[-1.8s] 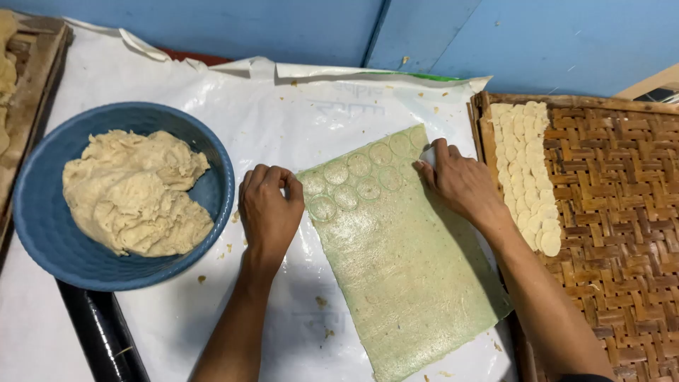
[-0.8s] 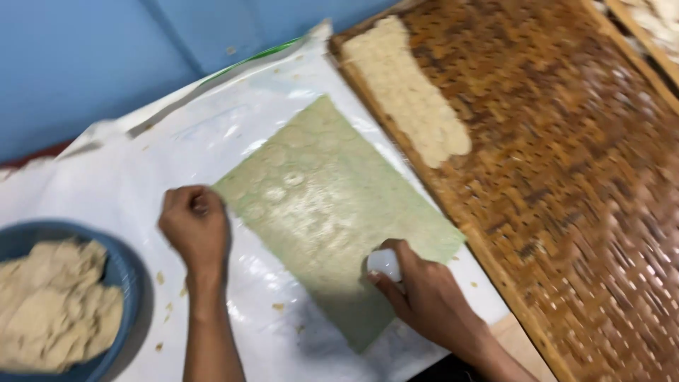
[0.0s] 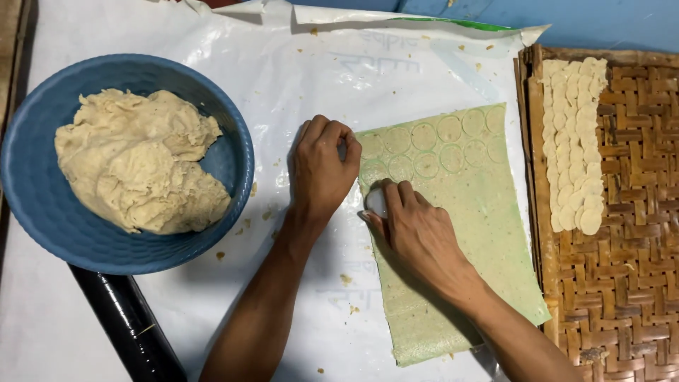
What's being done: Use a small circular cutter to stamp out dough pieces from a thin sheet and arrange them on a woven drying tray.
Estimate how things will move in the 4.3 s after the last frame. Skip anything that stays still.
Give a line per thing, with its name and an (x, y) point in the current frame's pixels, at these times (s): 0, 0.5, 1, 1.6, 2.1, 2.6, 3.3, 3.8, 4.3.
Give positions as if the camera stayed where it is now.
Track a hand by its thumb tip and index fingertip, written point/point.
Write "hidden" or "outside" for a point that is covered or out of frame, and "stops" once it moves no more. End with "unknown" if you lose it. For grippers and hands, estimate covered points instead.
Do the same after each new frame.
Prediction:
small white circular cutter: (377, 201) (373, 198) (413, 204) (399, 197) (427, 185) (433, 192) (423, 188) hidden hidden
thin green dough sheet: (446, 231) (449, 232) (450, 239) (449, 237) (450, 240) (446, 238) (443, 236) (328, 171) (366, 189)
left hand: (347, 139)/(346, 145) (347, 139)/(348, 145) (346, 138)/(347, 143) (346, 137)/(346, 143) (346, 136)/(346, 143) (345, 138)/(345, 144) (342, 141)/(342, 147) (299, 144)/(300, 144) (351, 128)/(351, 121)
right hand: (368, 211)/(384, 187) (368, 208)/(384, 188) (407, 211)/(417, 189) (391, 204)/(406, 189) (422, 197)/(434, 181) (428, 200)/(438, 180) (418, 199)/(436, 182) (291, 159)/(278, 147) (293, 161)/(287, 136)

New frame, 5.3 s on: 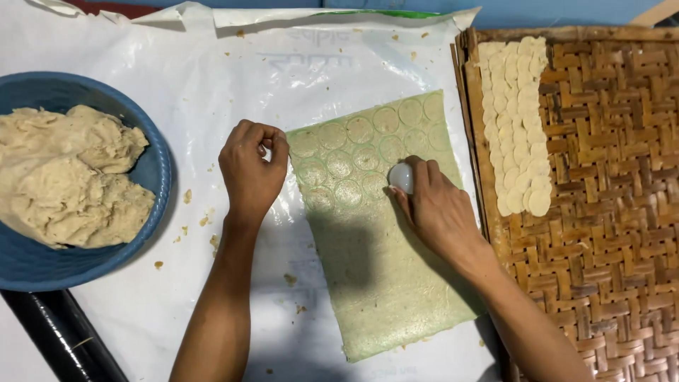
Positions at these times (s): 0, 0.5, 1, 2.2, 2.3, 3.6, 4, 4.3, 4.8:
small white circular cutter: (401, 177) (395, 169) (452, 86) (400, 182) (399, 181) (426, 184) (464, 205) (465, 291) (444, 346)
thin green dough sheet: (387, 223) (385, 221) (380, 228) (360, 239) stops
left hand: (276, 139)/(279, 145) (274, 137)/(274, 143) (272, 134)/(271, 139) (257, 141)/(256, 147) (257, 141)/(256, 146) (258, 142)/(258, 146) (260, 144)/(261, 148) (263, 146)/(262, 148) (256, 138)/(258, 144)
right hand: (395, 187)/(409, 163) (388, 175)/(407, 169) (432, 81)/(453, 89) (394, 188)/(414, 174) (394, 183)/(415, 174) (421, 189)/(437, 178) (454, 204)/(467, 198) (462, 297)/(470, 280) (457, 344)/(435, 334)

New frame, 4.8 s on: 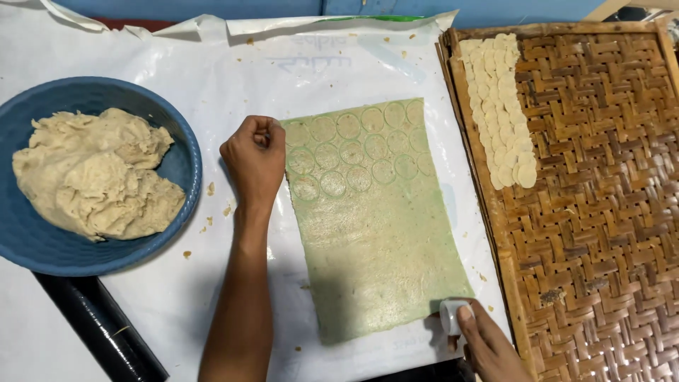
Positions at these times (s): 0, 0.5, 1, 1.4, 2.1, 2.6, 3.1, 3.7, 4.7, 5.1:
small white circular cutter: (453, 315) (454, 287) (329, 222) (319, 216) (374, 353) (380, 255) (336, 196) (350, 185) (360, 181) (398, 173)
thin green dough sheet: (372, 216) (371, 212) (365, 209) (374, 210) (386, 213) (377, 198) stops
left hand: (274, 127)/(276, 133) (277, 133)/(277, 139) (276, 131)/(278, 140) (277, 130)/(278, 141) (286, 123)/(284, 131) (270, 117)/(272, 129) (264, 115)/(269, 125) stops
right hand: (466, 310)/(443, 307) (444, 281)/(457, 280) (323, 235)/(338, 206) (307, 222)/(331, 201) (362, 357)/(375, 329) (376, 267)/(387, 240) (328, 206)/(343, 183) (348, 197)/(358, 175) (354, 192)/(365, 174) (390, 181)/(400, 163)

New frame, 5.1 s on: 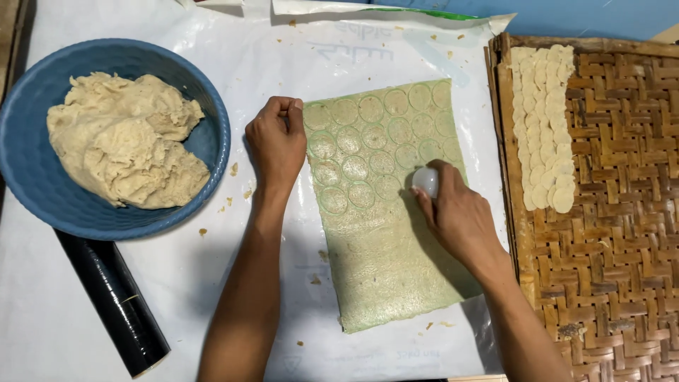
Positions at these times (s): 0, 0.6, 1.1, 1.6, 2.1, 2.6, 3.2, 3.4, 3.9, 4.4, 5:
small white circular cutter: (425, 181) (411, 183) (458, 176) (437, 180) (475, 173) (460, 181) (448, 276) (421, 345) (435, 294) (352, 209) (344, 206)
thin green dough sheet: (395, 204) (393, 206) (394, 207) (395, 209) (394, 208) (395, 211) (393, 208) (399, 212) (405, 183) stops
left hand: (294, 105)/(297, 114) (292, 107)/(297, 117) (294, 107)/(298, 116) (294, 108)/(299, 117) (294, 111)/(298, 118) (296, 111)/(300, 119) (298, 107)/(301, 113) (305, 108)/(307, 114) (321, 110)/(314, 92) (325, 111)/(318, 98) (324, 113)/(317, 101)
right hand: (416, 189)/(429, 172) (402, 186)/(418, 180) (445, 183)/(460, 170) (432, 181)/(446, 173) (461, 180)/(475, 169) (453, 181)/(469, 176) (443, 282)/(454, 270) (417, 352)/(420, 326) (427, 299)/(437, 283) (345, 223)/(360, 193) (336, 215)/(356, 198)

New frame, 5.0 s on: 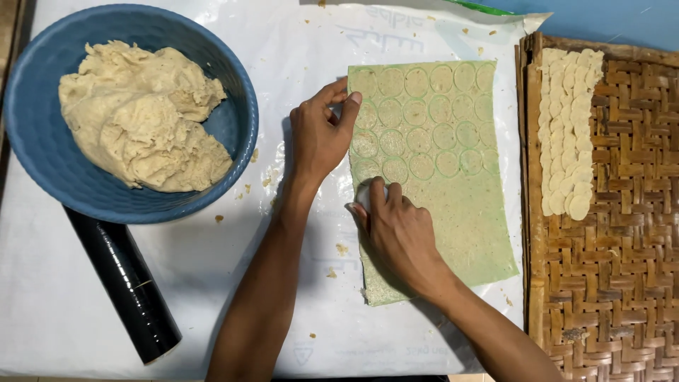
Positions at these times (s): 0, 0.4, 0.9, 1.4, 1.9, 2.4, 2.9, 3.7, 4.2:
small white circular cutter: (365, 197) (404, 205) (394, 200) (436, 199) (426, 193) (464, 188) (452, 194) (487, 198) (476, 193)
right hand: (357, 206)/(377, 189) (401, 212)/(415, 190) (389, 207)/(405, 188) (433, 206)/(445, 187) (416, 194)/(437, 190) (456, 195)/(468, 183) (444, 197)/(462, 186) (478, 205)/(493, 187) (467, 197)/(487, 192)

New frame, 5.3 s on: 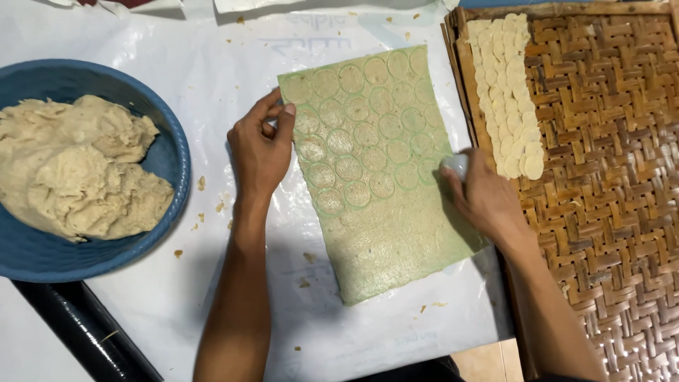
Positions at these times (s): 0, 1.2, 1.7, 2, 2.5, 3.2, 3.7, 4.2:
small white circular cutter: (455, 167) (330, 210) (325, 207) (368, 200) (353, 198) (393, 192) (379, 194) (419, 183)
thin green dough sheet: (380, 172) (367, 152) (369, 151) (370, 152) stops
right hand: (447, 175)/(466, 166) (323, 221)/(338, 193) (316, 217)/(340, 194) (360, 209)/(377, 183) (342, 203)/(366, 190) (388, 202)/(401, 182) (374, 202)/(389, 182) (412, 192)/(425, 174)

